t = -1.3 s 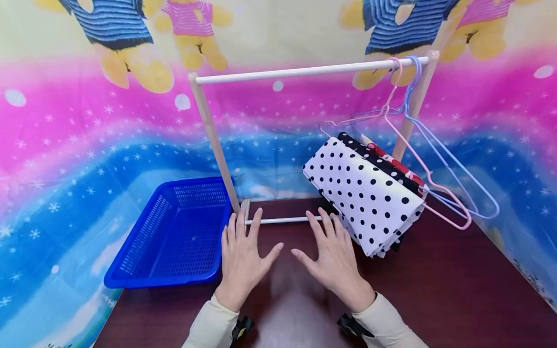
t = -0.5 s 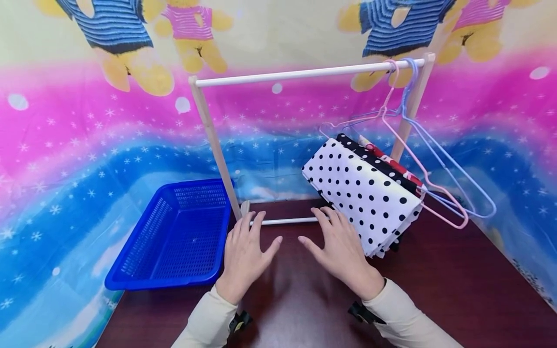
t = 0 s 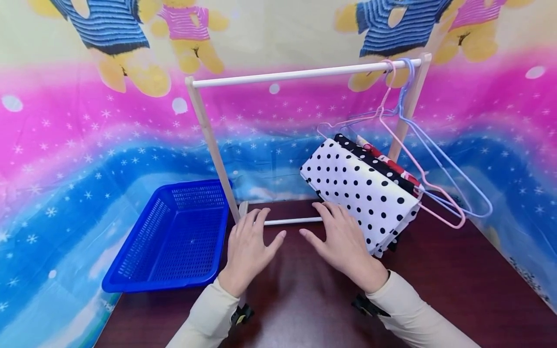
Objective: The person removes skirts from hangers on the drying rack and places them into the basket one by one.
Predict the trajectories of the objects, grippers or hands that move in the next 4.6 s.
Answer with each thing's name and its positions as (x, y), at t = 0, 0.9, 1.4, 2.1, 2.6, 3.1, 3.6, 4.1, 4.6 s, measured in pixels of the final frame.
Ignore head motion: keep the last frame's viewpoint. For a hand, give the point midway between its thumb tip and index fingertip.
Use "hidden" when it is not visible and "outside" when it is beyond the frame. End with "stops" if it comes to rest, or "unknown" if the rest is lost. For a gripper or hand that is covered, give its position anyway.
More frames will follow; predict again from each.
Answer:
left hand: (279, 221) (288, 218) (292, 220) (306, 220) (312, 219) (319, 220) (321, 223) stops
right hand: (311, 218) (323, 206) (335, 194) (369, 160) (396, 155) (403, 151) (405, 158) (410, 160) (411, 165)

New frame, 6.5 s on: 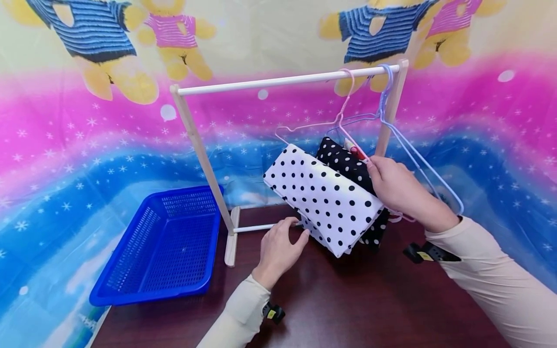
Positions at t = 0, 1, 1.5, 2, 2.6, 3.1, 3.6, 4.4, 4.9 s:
white skirt with black polka dots: (323, 198) (315, 197) (315, 193) (304, 195) (302, 195) (293, 196) (291, 196) (284, 197) (284, 197)
pink wire hanger: (339, 124) (334, 125) (328, 124) (318, 127) (315, 126) (307, 127) (302, 127) (295, 129) (293, 129)
left hand: (306, 227) (302, 225) (300, 226) (297, 226) (295, 226) (290, 225) (286, 224) (273, 215) (270, 213)
right hand: (371, 169) (364, 174) (359, 176) (350, 177) (346, 177) (339, 177) (335, 176) (328, 176) (327, 176)

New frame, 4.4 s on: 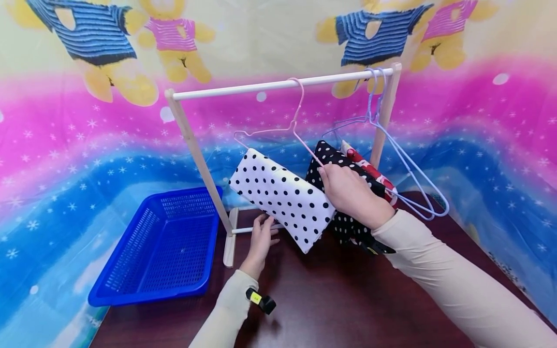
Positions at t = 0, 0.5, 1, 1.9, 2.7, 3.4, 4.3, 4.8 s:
left hand: (271, 216) (268, 215) (267, 212) (264, 205) (262, 204) (264, 207) (267, 211) (267, 213)

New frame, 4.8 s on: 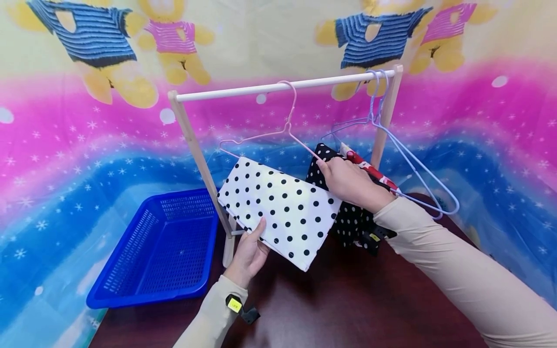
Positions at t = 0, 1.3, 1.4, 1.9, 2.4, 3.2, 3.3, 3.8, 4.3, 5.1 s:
white skirt with black polka dots: (280, 210) (279, 214) (279, 214) (275, 216) (274, 218) (271, 221) stops
left hand: (267, 215) (262, 221) (262, 222) (260, 223) (257, 225) (255, 230) (255, 231) (256, 234) stops

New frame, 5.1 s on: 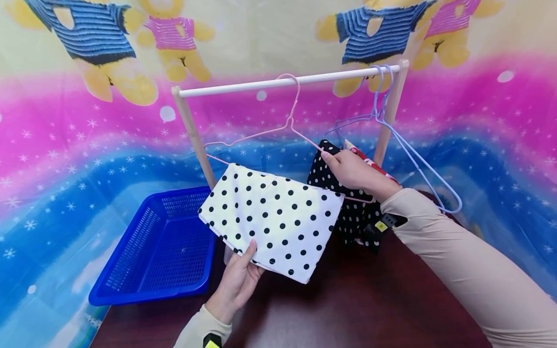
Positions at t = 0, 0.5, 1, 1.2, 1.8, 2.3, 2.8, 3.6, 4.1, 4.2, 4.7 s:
left hand: (258, 235) (256, 238) (253, 240) (253, 242) (256, 245) (256, 247) (250, 245) (245, 249) stops

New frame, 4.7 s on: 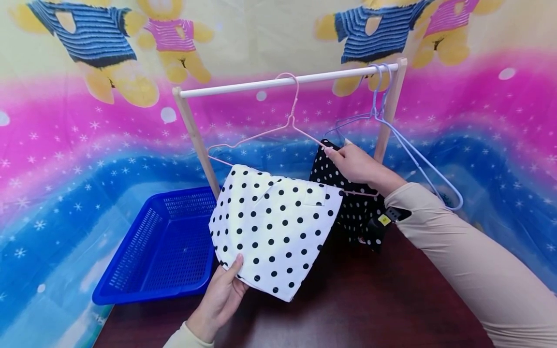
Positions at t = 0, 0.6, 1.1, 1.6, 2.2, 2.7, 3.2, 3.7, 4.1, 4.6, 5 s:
white skirt with black polka dots: (273, 229) (272, 229) (274, 231) (272, 231) (269, 232) (266, 232) (264, 231) (260, 228) (256, 227) (254, 228) hidden
left hand: (245, 251) (242, 251) (245, 254) (244, 257) (237, 258) (234, 257) (227, 255) (220, 251) (215, 252) (213, 253) unknown

